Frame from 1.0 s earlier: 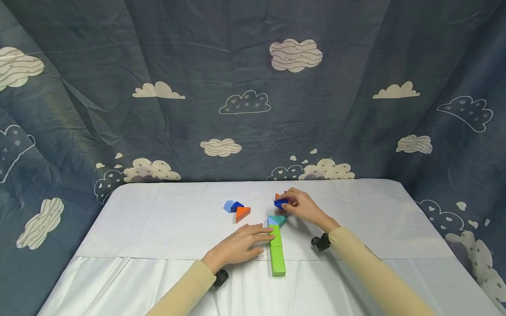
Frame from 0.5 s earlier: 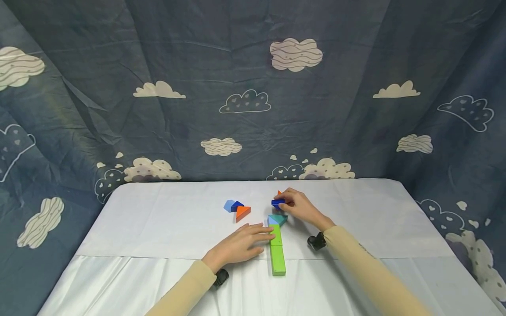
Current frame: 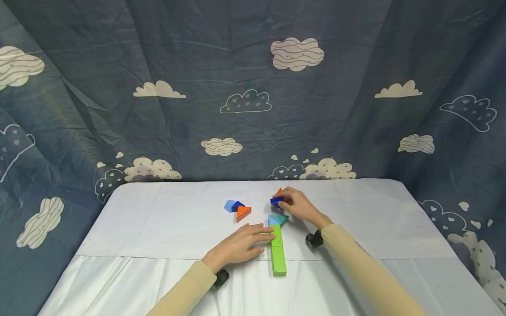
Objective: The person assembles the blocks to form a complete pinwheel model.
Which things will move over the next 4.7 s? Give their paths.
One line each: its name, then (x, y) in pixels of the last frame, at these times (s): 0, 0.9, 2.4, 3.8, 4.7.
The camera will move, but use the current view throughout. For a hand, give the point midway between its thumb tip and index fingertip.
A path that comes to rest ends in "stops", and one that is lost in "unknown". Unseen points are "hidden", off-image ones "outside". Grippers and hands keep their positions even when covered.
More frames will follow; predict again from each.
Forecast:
small dark blue triangular block: (276, 201) (275, 213) stops
right hand: (283, 200) (281, 208) (280, 209) (298, 193) (299, 201)

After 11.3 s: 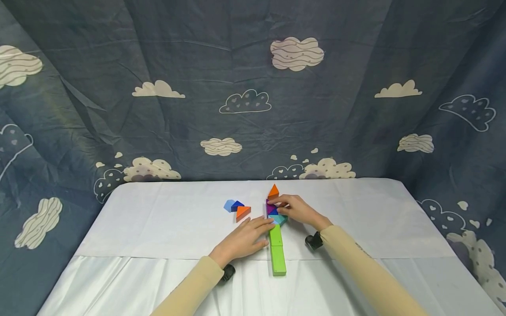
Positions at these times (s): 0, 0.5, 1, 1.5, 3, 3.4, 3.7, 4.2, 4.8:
small dark blue triangular block: (236, 205) (236, 205) (236, 205) (236, 205) (239, 201) (247, 197) (256, 203) (262, 210) (261, 212)
left hand: (279, 232) (280, 232) (263, 215) (244, 204) (246, 198) (253, 195) (263, 199) (268, 206) (265, 210)
right hand: (280, 206) (281, 205) (287, 205) (285, 217) (281, 231) stops

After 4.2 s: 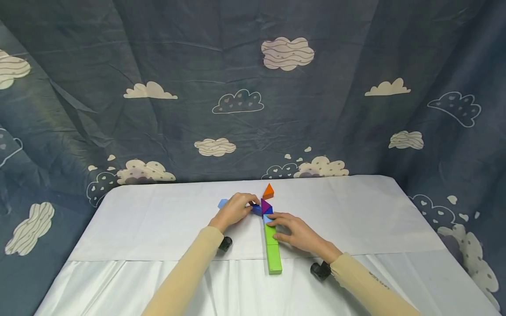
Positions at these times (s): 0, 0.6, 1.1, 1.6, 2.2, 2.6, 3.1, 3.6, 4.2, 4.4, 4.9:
orange triangular block: (238, 212) (238, 212) (238, 212) (238, 212) (238, 212) (238, 212) (238, 212) (238, 212) (241, 215) (245, 216) (249, 217)
left hand: (263, 205) (260, 209) (261, 216) (262, 216) (263, 215) (257, 205) (248, 210) (245, 213) (248, 214) (252, 215) (255, 216)

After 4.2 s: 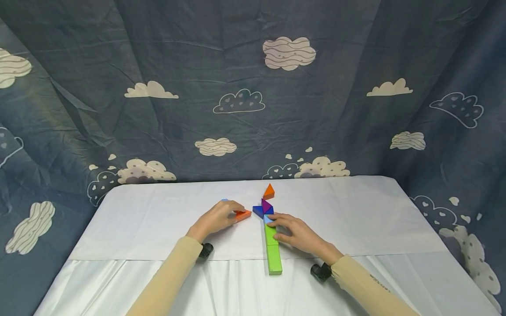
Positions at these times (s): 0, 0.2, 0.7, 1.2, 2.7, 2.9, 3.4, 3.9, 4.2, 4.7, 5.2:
orange triangular block: (242, 215) (246, 216) (249, 218) (252, 216) stops
small light blue triangular block: (225, 200) (225, 200) (225, 200) (225, 200) (225, 200) (225, 200) (225, 200) (225, 200) (225, 209) (228, 211) (233, 216)
left hand: (248, 214) (252, 215) (256, 216) (254, 222) (258, 221) (258, 221) (248, 213) (236, 209) (236, 209) (238, 212) (240, 216)

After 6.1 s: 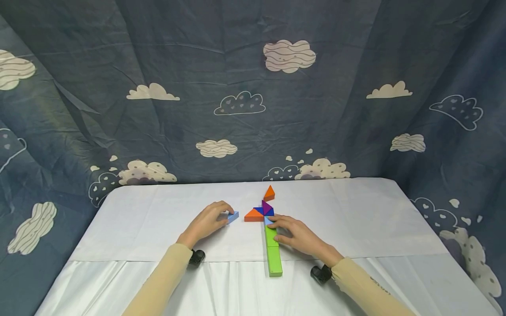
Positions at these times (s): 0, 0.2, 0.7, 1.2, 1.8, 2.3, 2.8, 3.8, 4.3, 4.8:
small light blue triangular block: (232, 217) (233, 217) (237, 223) (248, 226) (253, 227) (254, 227) (258, 223) stops
left hand: (239, 217) (239, 217) (243, 221) (254, 224) (259, 226) (257, 230) (261, 228) (262, 217) (266, 203) (273, 197)

